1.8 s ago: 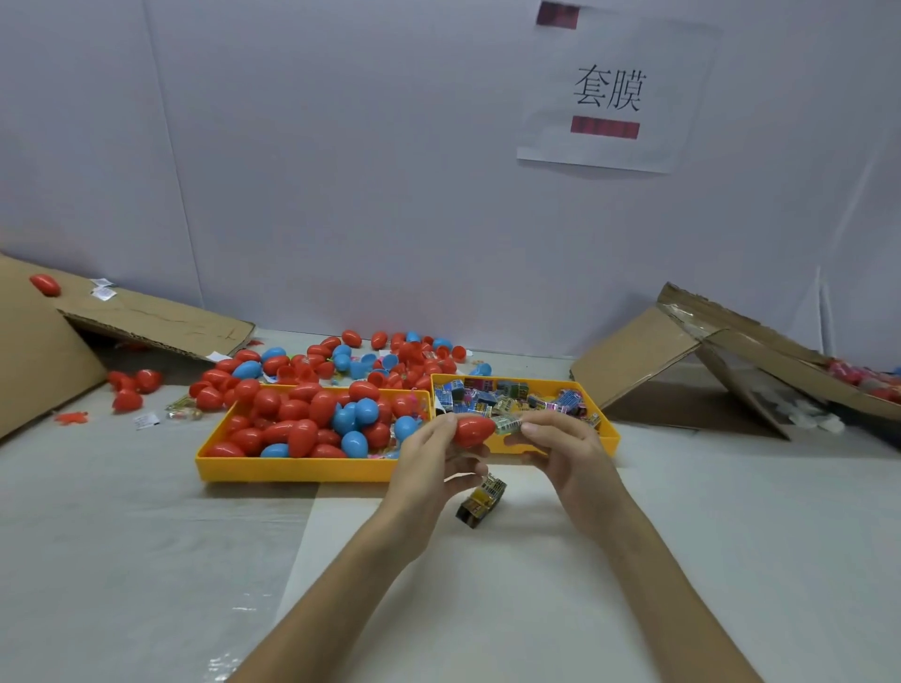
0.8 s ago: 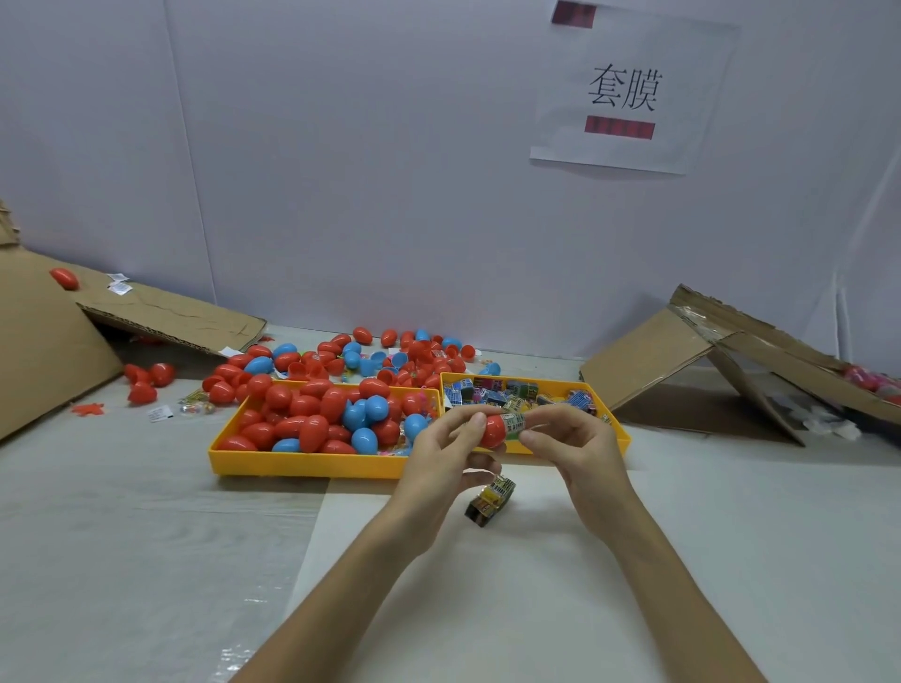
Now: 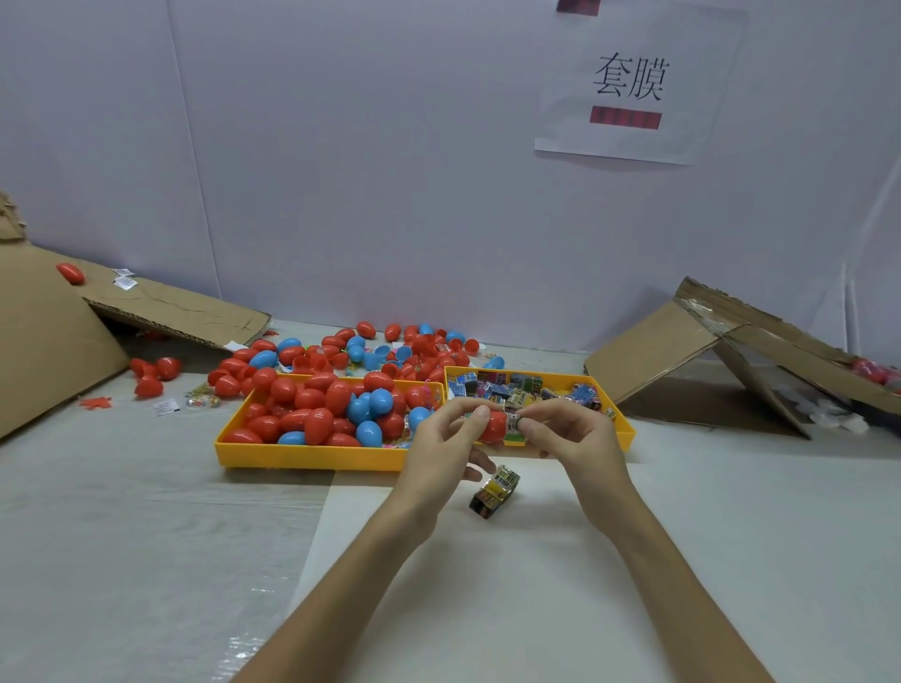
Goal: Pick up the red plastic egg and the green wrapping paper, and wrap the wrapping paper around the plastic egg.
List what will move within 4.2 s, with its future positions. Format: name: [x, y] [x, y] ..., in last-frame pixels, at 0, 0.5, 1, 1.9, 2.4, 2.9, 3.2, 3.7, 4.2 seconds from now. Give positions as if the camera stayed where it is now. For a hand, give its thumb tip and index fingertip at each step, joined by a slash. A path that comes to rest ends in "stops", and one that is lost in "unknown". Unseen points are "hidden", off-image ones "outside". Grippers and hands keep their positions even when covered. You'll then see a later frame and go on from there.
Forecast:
green wrapping sleeve: [512, 424] [507, 428] [507, 428] [495, 413] [486, 404] stops
left hand: [485, 404]/[499, 405] [483, 402]/[496, 412] [485, 404]/[505, 411] [483, 413]/[497, 408] [479, 403]/[513, 412] [478, 406]/[516, 414] stops
right hand: [518, 422]/[517, 415] [515, 424]/[510, 418] [507, 429]/[509, 405] [505, 422]/[511, 425] [491, 433]/[500, 406] [495, 432]/[503, 403] [495, 432]/[503, 400] stops

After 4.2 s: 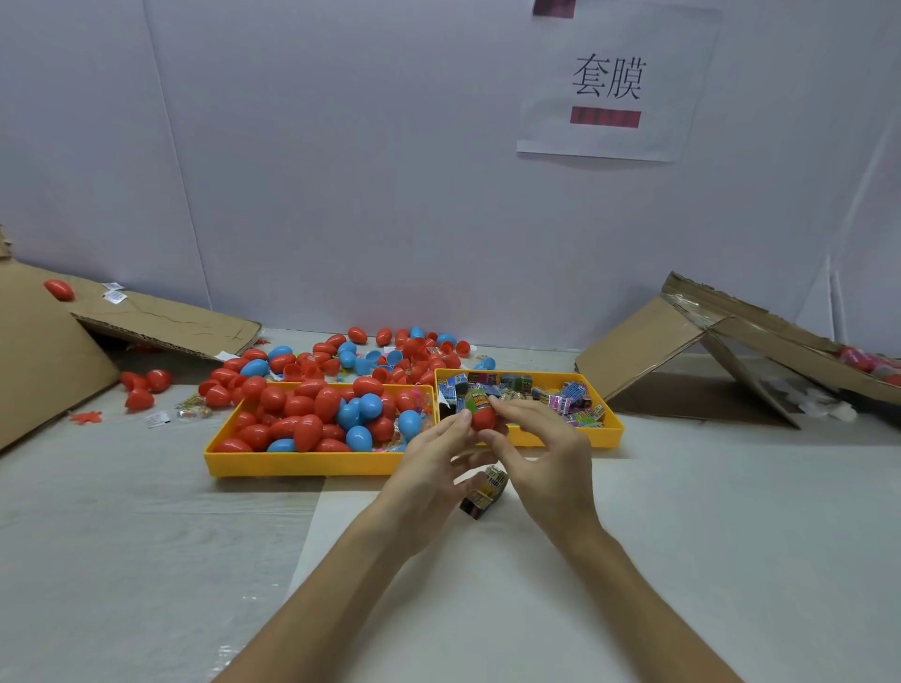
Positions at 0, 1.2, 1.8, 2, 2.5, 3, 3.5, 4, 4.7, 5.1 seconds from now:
green wrapping sleeve: [477, 403] [474, 407] [474, 410] [475, 410] [477, 405] [474, 406] [476, 413] stops
left hand: [477, 409]/[501, 420] [469, 405]/[506, 420] [473, 406]/[505, 422] [473, 409]/[501, 426] [473, 408]/[504, 428] [479, 406]/[505, 420] [487, 418]/[485, 403] [479, 412]/[471, 399] [469, 414]/[475, 416] [467, 415]/[479, 413]
right hand: [486, 431]/[492, 395] [484, 436]/[492, 405] [487, 434]/[488, 405] [488, 434]/[487, 403] [488, 433]/[493, 399] [488, 431]/[487, 400] [495, 416]/[496, 382] [492, 416]/[495, 409] [490, 430]/[497, 419] [491, 428]/[494, 411]

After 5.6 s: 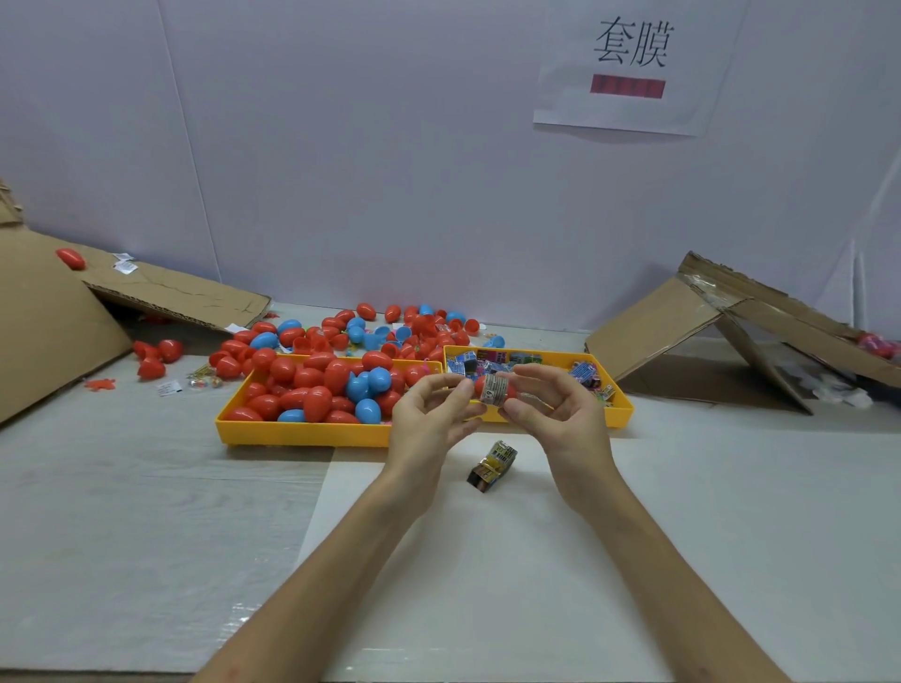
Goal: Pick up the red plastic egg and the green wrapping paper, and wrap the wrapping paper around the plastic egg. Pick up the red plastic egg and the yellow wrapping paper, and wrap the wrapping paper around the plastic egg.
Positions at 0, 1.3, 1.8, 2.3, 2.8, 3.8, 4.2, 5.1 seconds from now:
red plastic egg: [494, 389] [496, 395] [548, 380] [775, 284] hidden hidden hidden hidden
green wrapping sleeve: [494, 389] [496, 395] [546, 379] [775, 284] hidden hidden hidden hidden
yellow wrapping sleeve: hidden hidden hidden hidden [501, 457] [529, 432] [504, 424] [493, 411]
left hand: [471, 378]/[469, 376] [486, 389]/[492, 381] [526, 457]/[526, 428] [499, 465]/[508, 427] [502, 464]/[506, 418] [511, 465]/[510, 420] [515, 430]/[523, 414] [484, 408]/[481, 413]
right hand: [504, 402]/[515, 368] [512, 400]/[502, 379] [558, 382]/[552, 381] [666, 302]/[653, 300] [500, 435]/[521, 447] [538, 416]/[540, 425] [508, 417]/[507, 422] [521, 374]/[510, 400]

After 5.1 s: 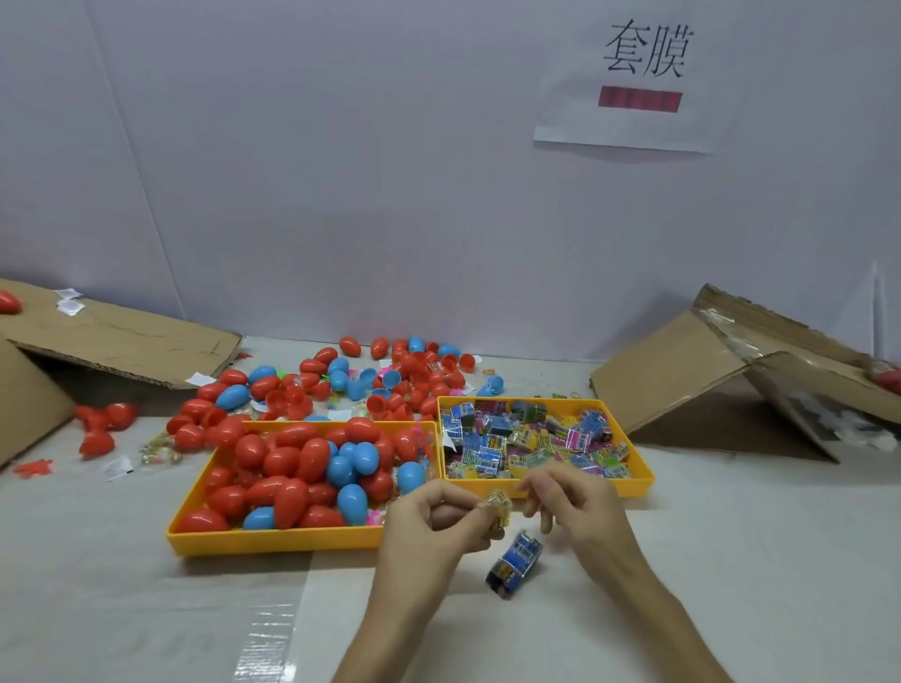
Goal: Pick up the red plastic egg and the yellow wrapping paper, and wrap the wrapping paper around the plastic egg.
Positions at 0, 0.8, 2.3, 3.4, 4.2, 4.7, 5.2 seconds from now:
yellow wrapping sleeve: [498, 508] [499, 509] [504, 502] [511, 512] [506, 505] [512, 486] [509, 490]
red plastic egg: [290, 503] [290, 503] [290, 503] [290, 503] [290, 503] [363, 505] [453, 507]
left hand: [488, 505]/[485, 510] [483, 505]/[487, 509] [481, 504]/[481, 489] [497, 505]/[496, 536] [493, 501]/[489, 525] [313, 497]/[290, 449] [464, 479]/[463, 470]
right hand: [531, 464]/[518, 491] [502, 523]/[501, 529] [534, 513]/[510, 505] [532, 510]/[518, 513] [519, 511]/[504, 492] [540, 496]/[513, 481] [540, 500]/[511, 489]

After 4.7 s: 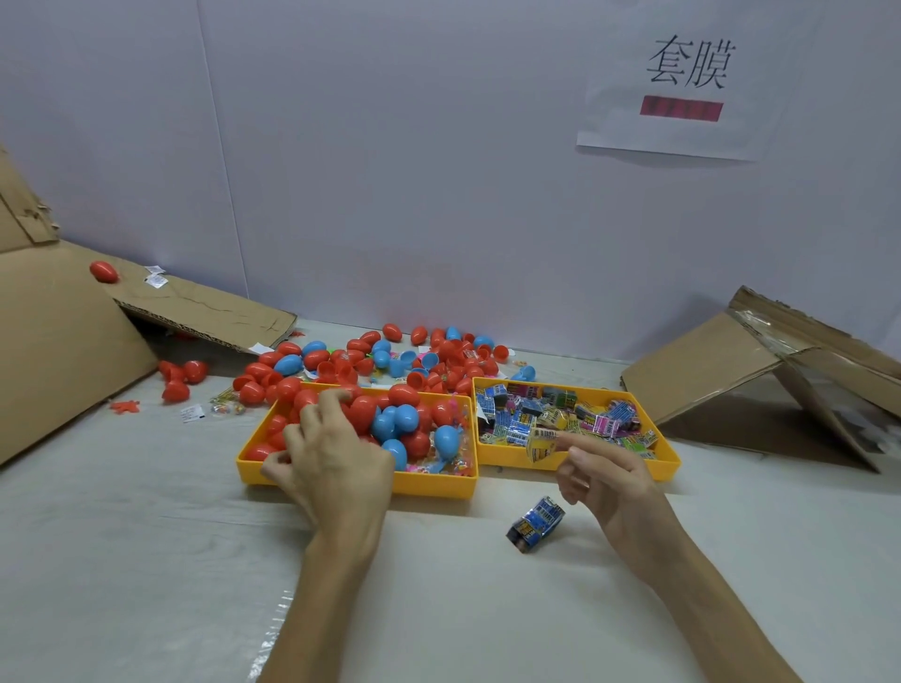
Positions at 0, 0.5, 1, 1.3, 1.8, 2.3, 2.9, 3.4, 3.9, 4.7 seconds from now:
yellow wrapping sleeve: [542, 444] [539, 445] [538, 442] [536, 440] [532, 448] [541, 456] [538, 462] [540, 462] [536, 465] [533, 471]
red plastic egg: [407, 446] [490, 448] [506, 438] [506, 439] [506, 447] [518, 460] [518, 465] stops
left hand: [360, 445]/[343, 400] [500, 424]/[498, 422] [506, 432]/[504, 410] [510, 436]/[504, 413] [522, 446]/[510, 424] [532, 466]/[526, 441] [532, 475]/[530, 448] [535, 479]/[528, 448] [537, 480]/[533, 446] [539, 485]/[525, 450]
right hand: [568, 453]/[543, 440] [568, 455]/[542, 446] [567, 455]/[541, 437] [563, 455]/[535, 433] [552, 456]/[533, 441] [552, 456]/[545, 441] [550, 460]/[545, 453] [550, 459]/[548, 453] [547, 462]/[542, 455] [537, 468]/[531, 453]

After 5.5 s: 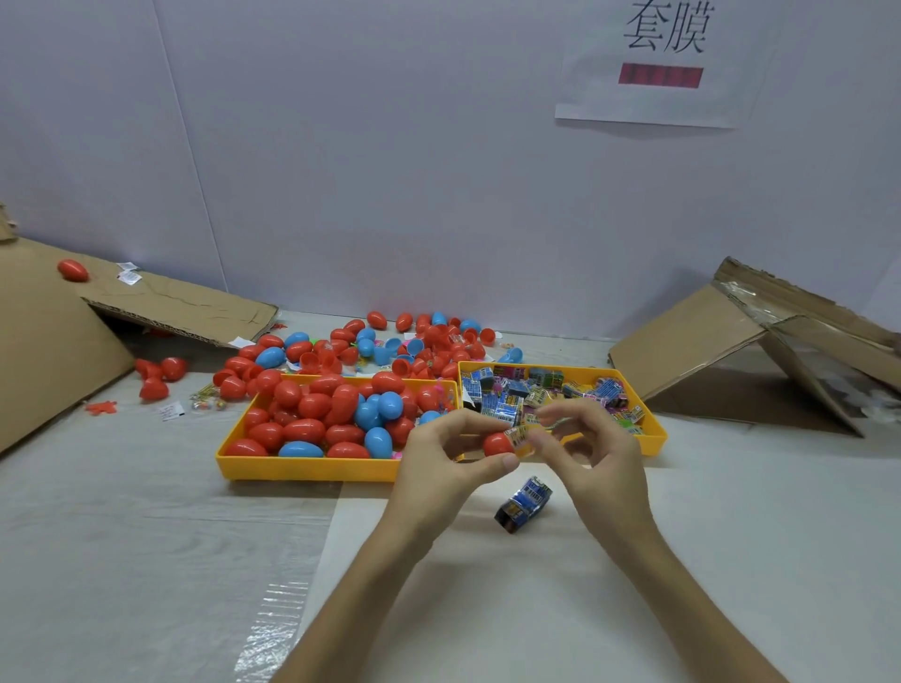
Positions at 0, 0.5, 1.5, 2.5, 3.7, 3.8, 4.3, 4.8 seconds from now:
yellow wrapping sleeve: [518, 437] [498, 414] [504, 410] [505, 412] [502, 411] [500, 411] [504, 414] [507, 414]
red plastic egg: [498, 445] [491, 431] [508, 425] stops
left hand: [517, 456]/[507, 427] [506, 441]/[491, 419] [491, 415]/[503, 409] [503, 422]/[525, 418] [485, 415]/[527, 420] [484, 415]/[527, 417] [489, 413]/[532, 422] [490, 411]/[533, 422]
right hand: [525, 433]/[537, 420] [499, 458]/[516, 424] [516, 442]/[526, 411] [520, 448]/[528, 419] [514, 444]/[526, 403] stops

